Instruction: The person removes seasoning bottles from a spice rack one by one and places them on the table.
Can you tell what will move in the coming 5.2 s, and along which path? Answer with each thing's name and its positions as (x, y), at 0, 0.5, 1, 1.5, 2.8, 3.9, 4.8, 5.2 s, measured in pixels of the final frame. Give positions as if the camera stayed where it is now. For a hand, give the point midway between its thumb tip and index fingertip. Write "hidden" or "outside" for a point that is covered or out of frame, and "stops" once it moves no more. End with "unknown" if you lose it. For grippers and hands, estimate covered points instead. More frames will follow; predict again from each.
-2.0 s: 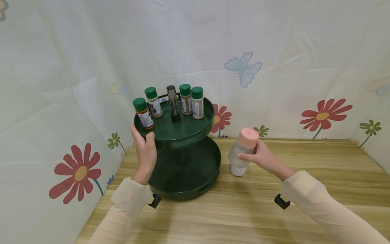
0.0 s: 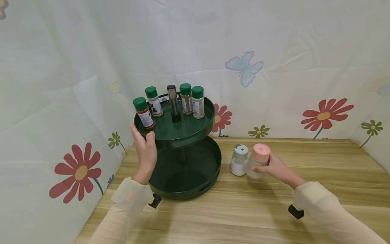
right hand: (255, 158) (256, 158) (256, 158) (257, 159) (258, 159) (259, 158) (261, 158) (264, 155)

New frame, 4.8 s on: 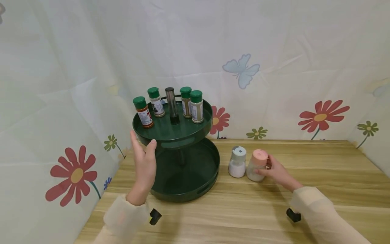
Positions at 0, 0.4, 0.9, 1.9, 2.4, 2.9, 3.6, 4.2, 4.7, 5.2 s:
left hand: (146, 133) (150, 137) (148, 135) (141, 128) (139, 129) (154, 136) (148, 130) unknown
right hand: (259, 159) (262, 157) (263, 156) (265, 157) (266, 157) (267, 155) (266, 150) (256, 147) (247, 141) (237, 135)

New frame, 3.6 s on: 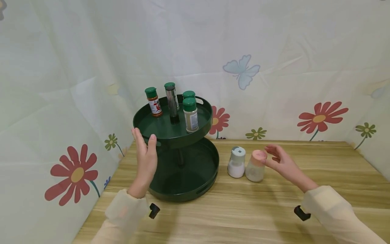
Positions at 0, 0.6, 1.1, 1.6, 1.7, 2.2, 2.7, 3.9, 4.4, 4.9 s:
right hand: (265, 151) (255, 147) (246, 142) (236, 136) (234, 135) (224, 128) (211, 119) (189, 115) (185, 121) (184, 120)

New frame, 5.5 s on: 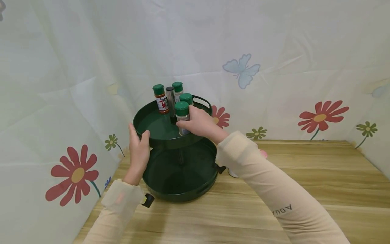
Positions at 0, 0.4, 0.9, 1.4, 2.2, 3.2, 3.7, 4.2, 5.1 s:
green-capped bottle of pale seasoning: (183, 119) (184, 118) (185, 114) (187, 113) (191, 109) (214, 115) (225, 125) (232, 134) (248, 151)
right hand: (185, 119) (185, 118) (185, 113) (186, 110) (190, 106) (213, 113) (223, 125) (229, 136) (245, 152)

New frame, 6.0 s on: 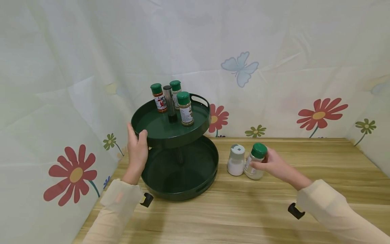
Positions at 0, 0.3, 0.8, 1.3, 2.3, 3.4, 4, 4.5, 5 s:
green-capped bottle of pale seasoning: (255, 159) (258, 163) (263, 166) (268, 168) (273, 165) stops
right hand: (251, 158) (253, 159) (259, 163) (264, 165) (269, 163) (269, 162) (269, 162) (273, 158) (274, 155)

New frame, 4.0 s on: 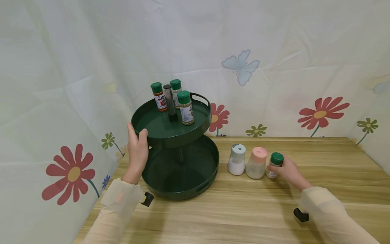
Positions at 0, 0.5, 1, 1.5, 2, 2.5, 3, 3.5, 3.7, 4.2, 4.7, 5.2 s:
left hand: (140, 123) (140, 123) (149, 134) (158, 138) (155, 136) (149, 132) (145, 127) unknown
right hand: (270, 162) (274, 158) (276, 155) (276, 151) (273, 148) (268, 145) (261, 143) (253, 139) (250, 138) (241, 131) (230, 123) (218, 116)

